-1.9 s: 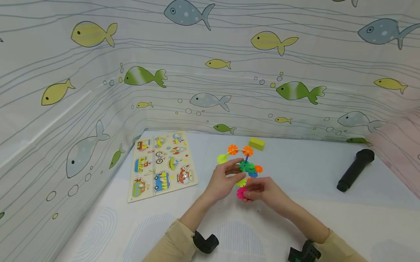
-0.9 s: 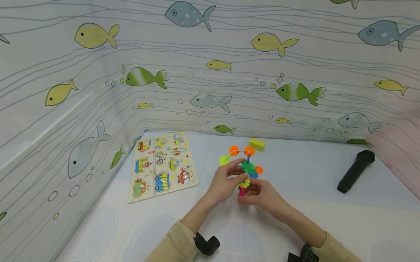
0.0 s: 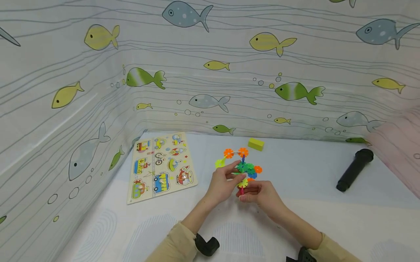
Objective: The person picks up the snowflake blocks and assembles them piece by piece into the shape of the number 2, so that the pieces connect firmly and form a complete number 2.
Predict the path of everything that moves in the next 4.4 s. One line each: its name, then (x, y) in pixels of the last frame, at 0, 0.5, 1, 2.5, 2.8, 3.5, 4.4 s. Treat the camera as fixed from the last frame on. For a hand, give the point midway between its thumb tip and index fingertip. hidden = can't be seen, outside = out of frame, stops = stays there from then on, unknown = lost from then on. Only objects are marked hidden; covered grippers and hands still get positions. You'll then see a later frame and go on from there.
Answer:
multicolored snowflake block assembly: (239, 167) (242, 165) (241, 165) (245, 158) stops
yellow-green snowflake block: hidden hidden hidden (263, 186) (263, 186) (263, 185) (252, 186)
right hand: (235, 193) (235, 191) (240, 184) (257, 171) (259, 178) (257, 185) (247, 187)

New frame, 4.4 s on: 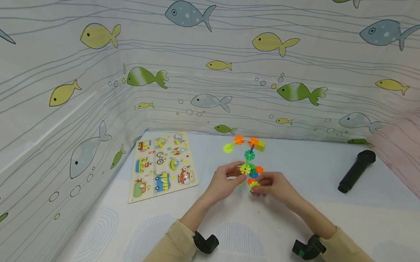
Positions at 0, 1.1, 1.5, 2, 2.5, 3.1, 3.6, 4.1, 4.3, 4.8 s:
yellow-green snowflake block: (254, 186) (244, 189) (243, 189) (243, 190) (243, 189) (241, 184) stops
right hand: (249, 188) (240, 192) (240, 191) (241, 192) (241, 191) (252, 182) (252, 190) stops

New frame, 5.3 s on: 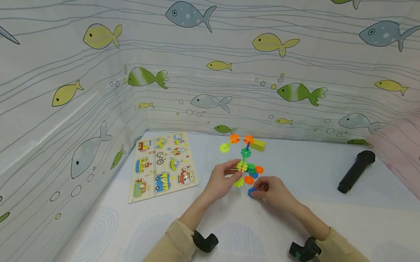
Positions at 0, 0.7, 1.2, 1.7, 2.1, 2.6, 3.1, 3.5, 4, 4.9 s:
multicolored snowflake block assembly: (241, 156) (245, 157) (248, 159) (247, 160) (245, 159) (247, 160) (244, 159) (248, 161) (253, 158) (254, 159)
yellow-green snowflake block: (240, 182) (244, 184) (246, 185) (245, 184) (244, 183) (246, 184) (242, 182) (245, 186) (249, 178) (248, 178)
blue snowflake block: (252, 192) (243, 194) (243, 195) (243, 193) (242, 192) (244, 192) (240, 190) (241, 193) (246, 185) hidden
left hand: (239, 167) (242, 168) (244, 170) (244, 169) (242, 168) (244, 169) (241, 167) (244, 170) (247, 180) (247, 180)
right hand: (249, 193) (240, 195) (240, 196) (235, 196) (235, 196) (237, 196) (237, 191) (243, 184) (249, 180) (248, 180)

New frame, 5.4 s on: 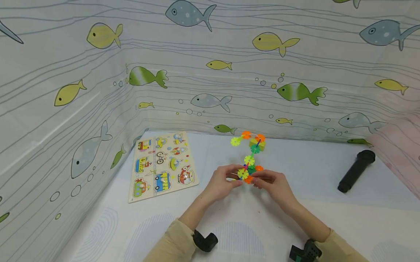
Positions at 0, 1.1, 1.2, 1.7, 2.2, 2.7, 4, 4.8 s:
orange snowflake block: (249, 180) (249, 182) (250, 183) (249, 190) (242, 194) (239, 195) (240, 190) (241, 190)
right hand: (249, 179) (248, 184) (249, 184) (248, 189) (241, 193) (238, 195) (237, 193) (238, 190)

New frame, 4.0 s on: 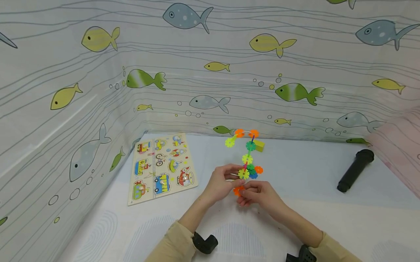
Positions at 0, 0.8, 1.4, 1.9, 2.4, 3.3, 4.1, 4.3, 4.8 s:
orange snowflake block: (239, 191) (240, 191) (238, 190) (238, 187) (235, 185) stops
orange snowflake block: (259, 170) (259, 170) (259, 170) (259, 170) (259, 170) (259, 169) (262, 170) (257, 175) (247, 182)
left hand: (241, 175) (242, 175) (242, 175) (239, 172) (238, 170) stops
right hand: (236, 194) (237, 191) (235, 191) (235, 191) (247, 180) (255, 170) (258, 172) (253, 175) (244, 187)

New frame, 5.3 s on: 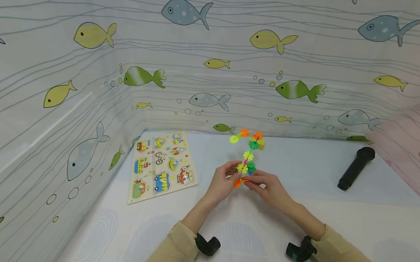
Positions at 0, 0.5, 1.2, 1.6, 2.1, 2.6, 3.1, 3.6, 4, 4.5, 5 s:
pink snowflake block: (245, 162) (246, 162) (248, 163) (247, 163) (246, 164) (241, 161) stops
yellow-green snowflake block: (243, 168) (242, 168) (244, 169) (243, 170) (242, 169) (237, 167) stops
left hand: (239, 168) (238, 168) (239, 169) (239, 170) (238, 169) (233, 167) stops
right hand: (241, 185) (241, 183) (241, 181) (241, 183) (239, 182) (245, 176) (253, 164) (253, 166) (248, 170) (249, 172) (249, 173)

